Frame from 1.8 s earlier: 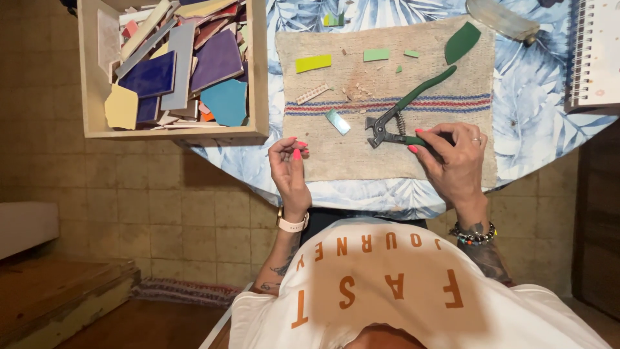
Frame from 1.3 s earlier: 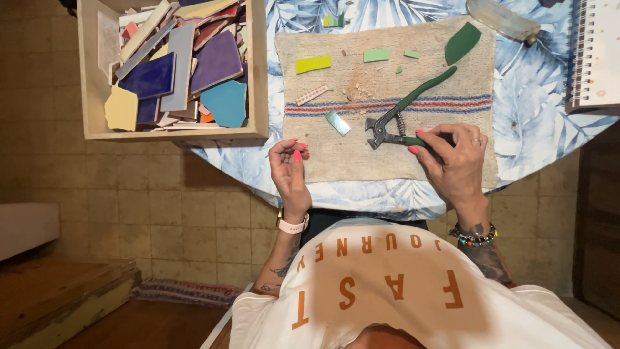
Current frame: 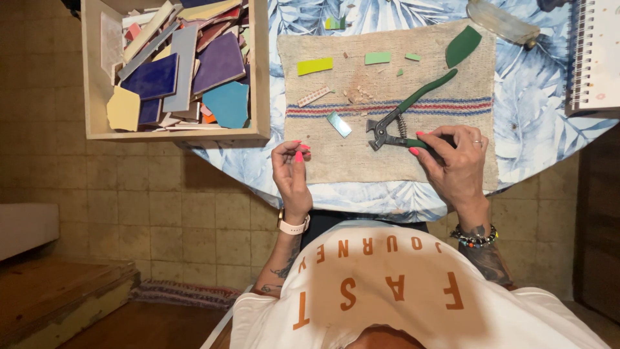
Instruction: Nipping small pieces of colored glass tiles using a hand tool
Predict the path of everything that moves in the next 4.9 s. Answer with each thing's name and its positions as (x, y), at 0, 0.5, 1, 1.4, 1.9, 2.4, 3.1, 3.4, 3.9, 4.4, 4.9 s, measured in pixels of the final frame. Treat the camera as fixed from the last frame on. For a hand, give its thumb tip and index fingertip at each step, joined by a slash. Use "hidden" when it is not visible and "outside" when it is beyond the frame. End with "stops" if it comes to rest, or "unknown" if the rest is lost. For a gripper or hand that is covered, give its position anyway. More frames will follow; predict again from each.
green-handled tile nippers: (403, 120) (403, 120) (403, 120) (403, 120) (404, 123) (511, 91) (459, 87) (452, 71) (444, 80) (452, 87) (399, 46)
long light green tile strip: (314, 97) (314, 97) (326, 108) (325, 109) (332, 96) (347, 86) (351, 79) (362, 63) (352, 55) (356, 55) (343, 65)
left hand: (298, 154)/(295, 144) (322, 130)/(323, 113) (317, 122)/(317, 113) (320, 123)/(315, 112) (320, 106)/(321, 96) (344, 103)/(343, 101) (350, 96)/(345, 88) (362, 80)/(360, 70) (354, 71)/(351, 60) (358, 70)/(354, 58) (343, 65)/(345, 57)
right hand: (415, 147)/(420, 139) (415, 150)/(421, 140) (416, 150)/(421, 142) (416, 150)/(421, 141) (417, 150)/(423, 144) (526, 119)/(522, 114) (485, 112)/(478, 123) (445, 109)/(433, 86) (443, 104)/(451, 77) (435, 105)/(432, 98) (424, 41)/(423, 28)

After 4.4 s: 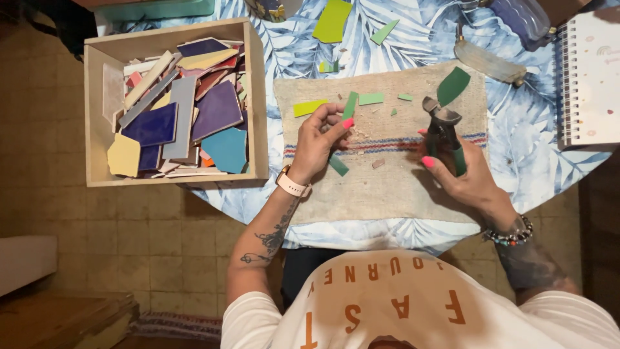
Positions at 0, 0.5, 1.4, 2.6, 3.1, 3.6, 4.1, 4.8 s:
green-handled tile nippers: (444, 135) (390, 97) (480, 64) (463, 83) (465, 84) (465, 85) (438, 86) (391, 119)
long light green tile strip: (350, 108) (338, 120) (300, 101) (365, 144) (355, 139) (352, 146) (343, 134) (343, 135)
left hand: (352, 122)/(348, 110) (337, 121)/(339, 112) (299, 107)/(298, 94) (377, 156)/(370, 156) (337, 127)/(339, 117) (343, 143)/(344, 138) (339, 131)/(338, 129) (347, 133)/(346, 131)
right hand: (428, 156)/(425, 148) (413, 95)/(412, 84) (467, 57)/(456, 66) (446, 76)/(451, 91) (448, 79)/(442, 80) (447, 81)/(441, 81) (438, 103)/(428, 97) (411, 129)/(410, 107)

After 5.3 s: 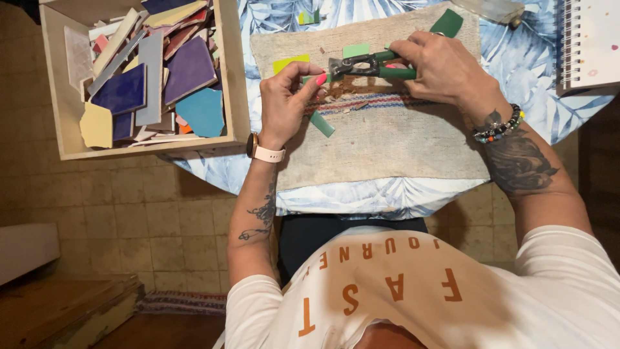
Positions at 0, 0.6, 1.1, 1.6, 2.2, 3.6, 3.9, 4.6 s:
green-handled tile nippers: (374, 66) (375, 67) (373, 67) (374, 68) (374, 68) (383, 32) (383, 35) (407, 74)
long light green tile strip: (317, 79) (317, 80) (315, 80) (316, 80) (316, 80) hidden (301, 70) (301, 70)
small light green tile piece: hidden hidden hidden hidden hidden (345, 95) (338, 114) (317, 169)
left hand: (322, 76)/(322, 75) (323, 77)/(321, 78) (322, 78)/(320, 78) (322, 78)/(320, 78) (322, 78)/(320, 80) (343, 94)/(340, 89) (342, 93)/(339, 90) (318, 173)/(323, 166)
right hand: (407, 76)/(393, 47) (405, 76)/(395, 48) (404, 75)/(394, 49) (406, 76)/(393, 49) (408, 77)/(394, 48) (399, 41)/(402, 21) (398, 49)/(404, 24) (404, 101)/(433, 42)

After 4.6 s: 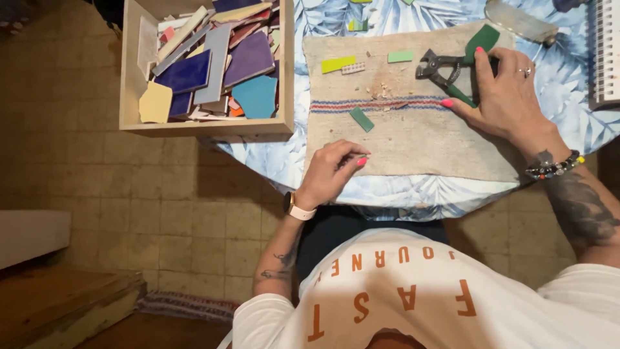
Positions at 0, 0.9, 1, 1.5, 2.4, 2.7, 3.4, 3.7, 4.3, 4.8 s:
small light green tile piece: (363, 155) hidden hidden hidden hidden hidden (370, 139) stops
teal green rectangular tile piece: (361, 119) (359, 116) (360, 117) (391, 74) stops
clear-handled glass cutter: (520, 22) (520, 22) (520, 22) hidden hidden hidden (461, 148) (459, 145) (410, 136) (394, 138)
left hand: (365, 158)/(368, 153) (319, 164)/(324, 160) (320, 166)/(323, 160) (317, 165)/(316, 170) (312, 177)/(311, 165) (347, 153)/(359, 154) (368, 147)/(363, 132) (368, 144)/(361, 134) (378, 163)/(361, 131) (388, 178)/(364, 132)
right hand: (448, 101)/(480, 50) (363, 123)/(381, 106) (359, 127)/(379, 109) (389, 107)/(406, 91) (488, 81)/(490, 80) unknown

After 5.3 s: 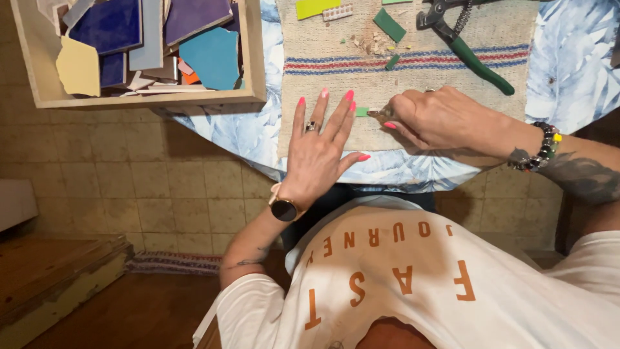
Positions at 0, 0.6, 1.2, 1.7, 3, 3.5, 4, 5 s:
small light green tile piece: (361, 112) (359, 115) (360, 114) (362, 113) hidden hidden hidden (398, 45)
clear-handled glass cutter: (389, 114) (385, 114) (382, 114) (377, 113) (565, 110) stops
left hand: (371, 157)/(355, 107) (371, 165)/(354, 109) (371, 166)/(352, 107) (372, 165)/(354, 108) (382, 117)/(369, 107) (389, 110)/(377, 104) (398, 72)/(393, 72) (394, 40)/(393, 43)

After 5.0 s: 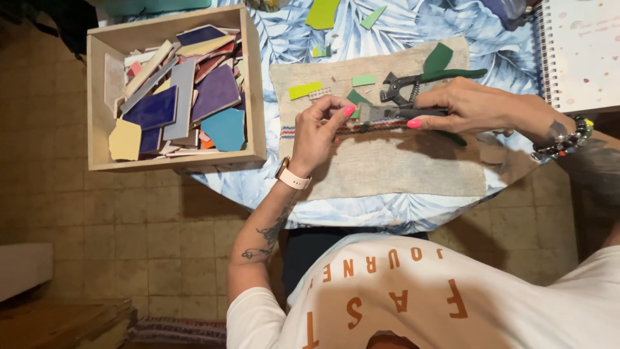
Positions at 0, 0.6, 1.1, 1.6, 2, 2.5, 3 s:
small light green tile piece: (356, 112) (357, 114) (359, 115) (359, 114) (360, 111) (362, 112) (355, 95)
black-handled steel pliers: (397, 114) (397, 116) (398, 116) (398, 115) (399, 110) (401, 111) (436, 124)
left hand: (351, 109)/(352, 111) (352, 110)/(350, 125) (355, 109)/(353, 124) (354, 108)/(355, 121) (355, 106)/(355, 120) (357, 107)/(357, 120) (348, 92)/(346, 113)
right hand: (415, 126)/(437, 121) (417, 128)/(442, 122) (417, 128)/(438, 124) (416, 128)/(441, 121) (430, 115)/(432, 102) (430, 116)/(436, 109) (453, 141)/(440, 146)

